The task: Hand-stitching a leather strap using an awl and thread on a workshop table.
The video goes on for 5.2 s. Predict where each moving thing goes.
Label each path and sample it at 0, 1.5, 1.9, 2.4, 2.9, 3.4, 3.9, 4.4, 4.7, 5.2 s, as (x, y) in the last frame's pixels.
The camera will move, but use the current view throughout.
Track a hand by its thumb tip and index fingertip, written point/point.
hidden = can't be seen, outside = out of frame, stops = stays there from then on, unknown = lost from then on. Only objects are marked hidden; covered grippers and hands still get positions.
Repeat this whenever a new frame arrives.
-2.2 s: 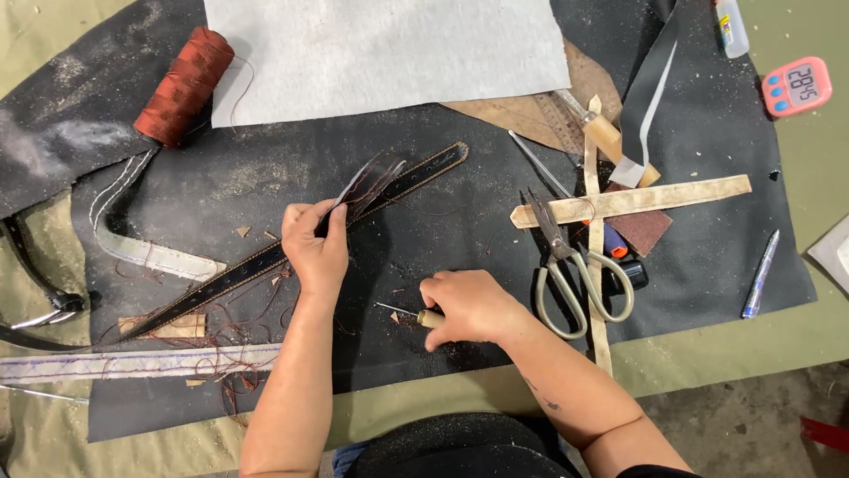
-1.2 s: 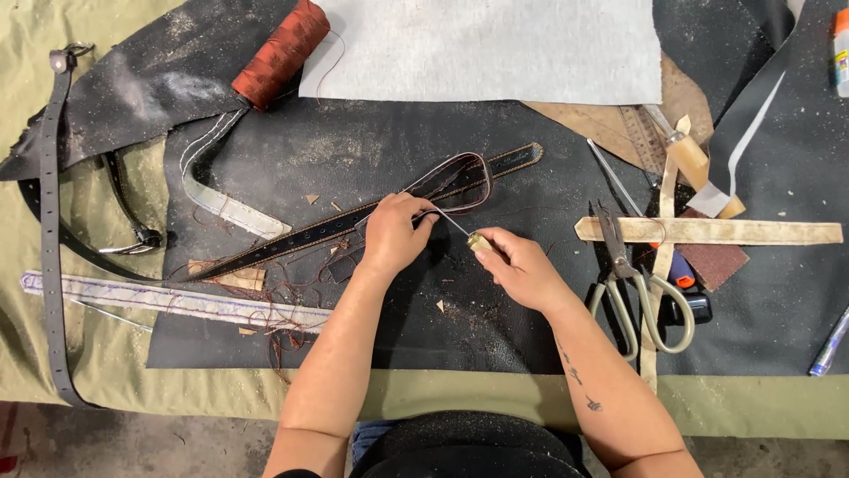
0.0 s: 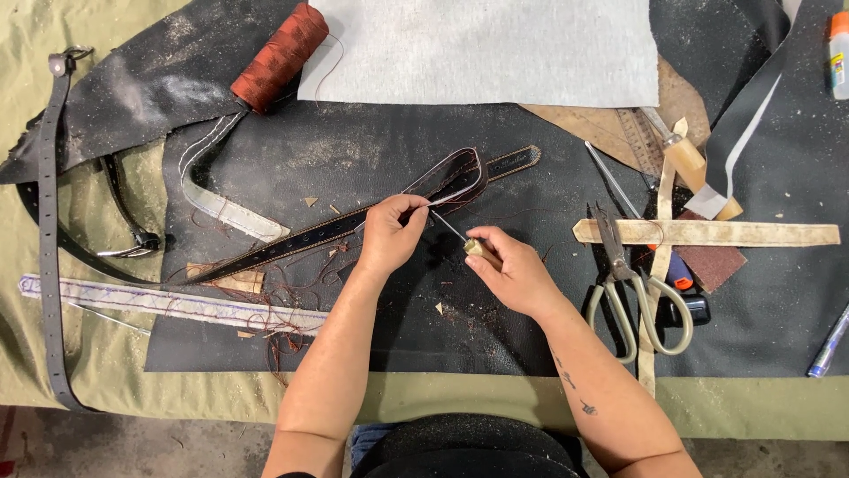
right hand: (472, 258)/(470, 235) (463, 264)/(453, 235) (463, 263)/(453, 232) (463, 266)/(455, 235) (467, 259)/(456, 236) (462, 265)/(453, 235) (464, 259)/(454, 234) (467, 258)/(459, 228) (464, 259)/(463, 230) (466, 263)/(458, 235)

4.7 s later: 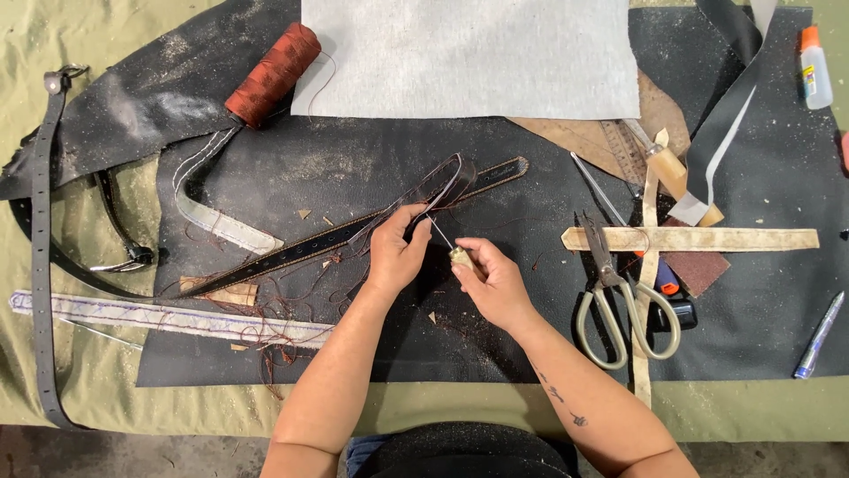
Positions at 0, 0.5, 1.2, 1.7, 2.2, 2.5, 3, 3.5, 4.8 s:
left hand: (424, 222)/(428, 209) (417, 217)/(423, 220) (425, 226)/(427, 228) (423, 224)/(429, 229) (425, 225)/(430, 230) (424, 225)/(430, 228) (416, 221)/(422, 211) (422, 226)/(422, 225) (422, 227)/(421, 237)

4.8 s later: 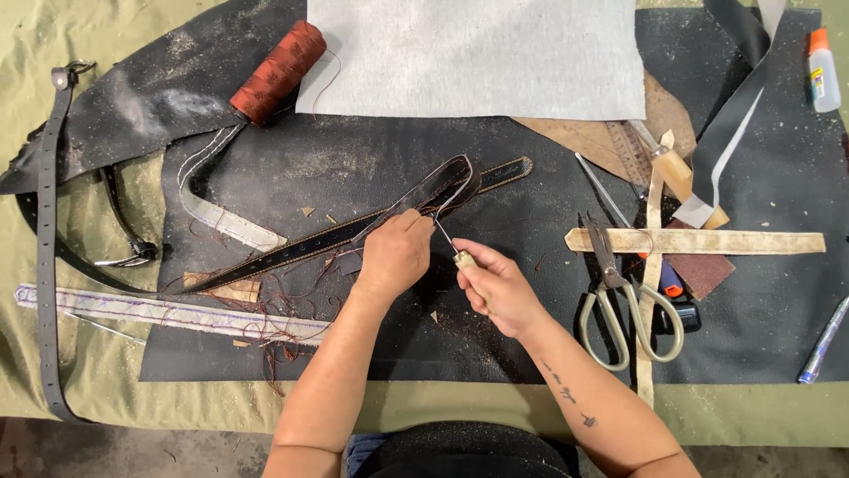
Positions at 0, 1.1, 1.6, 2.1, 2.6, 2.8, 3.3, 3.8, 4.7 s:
dark brown leather strap: (430, 197) (424, 196) (426, 198) (428, 196) (431, 196) (431, 196) (428, 213) (429, 217) (436, 237)
left hand: (425, 228)/(424, 238) (425, 222)/(434, 202) (420, 214)/(428, 213) (423, 218)/(428, 215) (438, 224)/(434, 216) (430, 219)/(430, 217) (425, 218)/(426, 218) (426, 223)/(429, 222) (417, 226)/(422, 228)

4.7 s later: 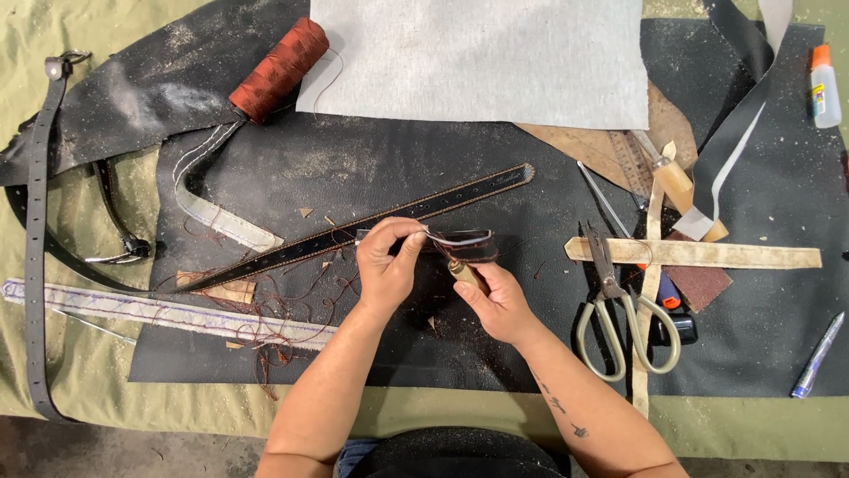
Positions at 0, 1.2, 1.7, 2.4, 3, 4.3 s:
wooden-handled awl: (460, 271) (459, 263) (458, 272) (512, 256) stops
dark brown leather strap: (438, 242) (430, 224) (424, 212) (438, 225) (453, 229) (450, 230)
length of reddish-brown thread: hidden hidden hidden (444, 247) (474, 250) (475, 250)
left hand: (419, 231)/(424, 232) (413, 220)/(418, 221) (396, 210)/(400, 210) (429, 226)/(431, 224) (457, 242)/(468, 242) (461, 248)/(465, 257)
right hand: (463, 284)/(452, 254) (459, 277)/(454, 247) (462, 281)/(447, 260) (480, 260)/(485, 258) (482, 258)/(484, 255) (487, 254)/(487, 252)

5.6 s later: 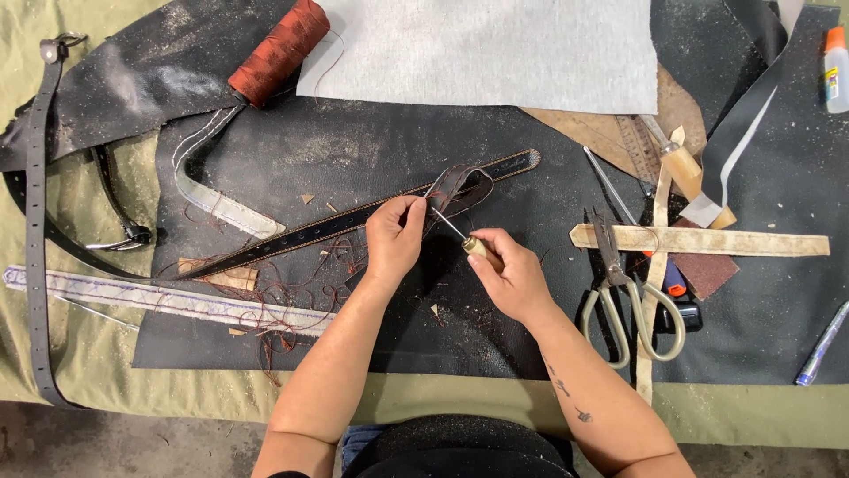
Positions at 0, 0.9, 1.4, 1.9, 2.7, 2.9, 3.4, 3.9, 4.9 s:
wooden-handled awl: (475, 247) (480, 242) (476, 244) (477, 244) (558, 215) (612, 227) (529, 219) (487, 243) (487, 243)
dark brown leather strap: (434, 203) (443, 216) (441, 207) (443, 209) (436, 211) (423, 198) (439, 215) (472, 236) (453, 226)
length of reddish-brown thread: (432, 216) hidden hidden hidden (491, 203) (517, 198) hidden hidden (478, 232)
left hand: (419, 202)/(428, 204) (454, 233)/(444, 211) (430, 206)/(432, 204) (434, 206)/(435, 206) (421, 201)/(428, 203) (394, 188)/(402, 187) (416, 197)/(424, 196) (464, 242)/(476, 237) (444, 221)/(452, 233)
right hand: (473, 256)/(472, 238) (480, 249)/(478, 233) (477, 253)/(475, 236) (476, 252)/(474, 237) (551, 219)/(546, 204) (620, 212)/(636, 195) (534, 221)/(549, 201) (492, 243)/(502, 216) (485, 244)/(482, 247)

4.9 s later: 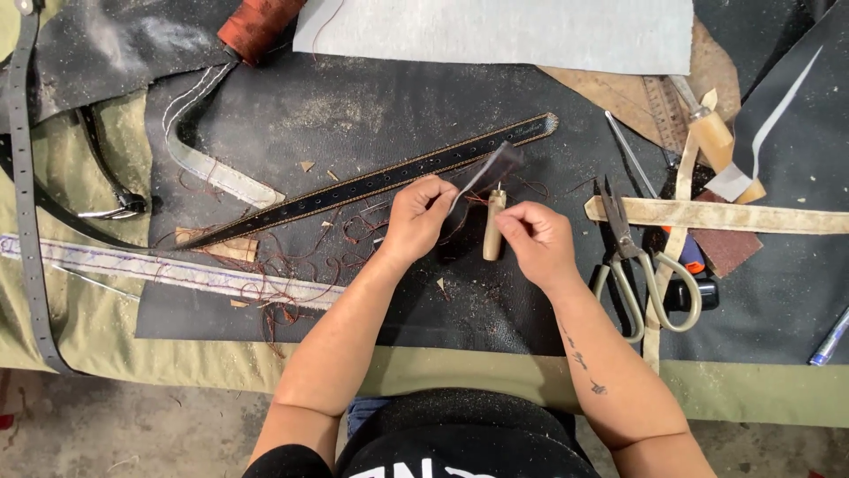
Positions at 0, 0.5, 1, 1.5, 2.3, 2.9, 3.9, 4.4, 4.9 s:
dark brown leather strap: (462, 197) (457, 192) (481, 195) (475, 184) (481, 184) (484, 184) (485, 182) (416, 159) (449, 161)
length of reddish-brown thread: (488, 203) (478, 187) (532, 203) (516, 212) (503, 217) (508, 215) (514, 208) (535, 193) hidden
left hand: (452, 191)/(460, 204) (403, 165)/(417, 169) (445, 186)/(439, 166) (511, 248)/(503, 235) (493, 224)/(496, 228) (485, 213)/(489, 229) (486, 217)/(483, 210) (402, 164)/(409, 166) (442, 180)/(449, 176)
right hand: (495, 216)/(492, 220) (536, 202)/(527, 207) (542, 199)/(532, 204) (538, 203)/(526, 211) (512, 212)/(506, 216) (523, 204)/(515, 211) (530, 198)/(523, 204) (563, 187)/(557, 190) (466, 240)/(481, 198)

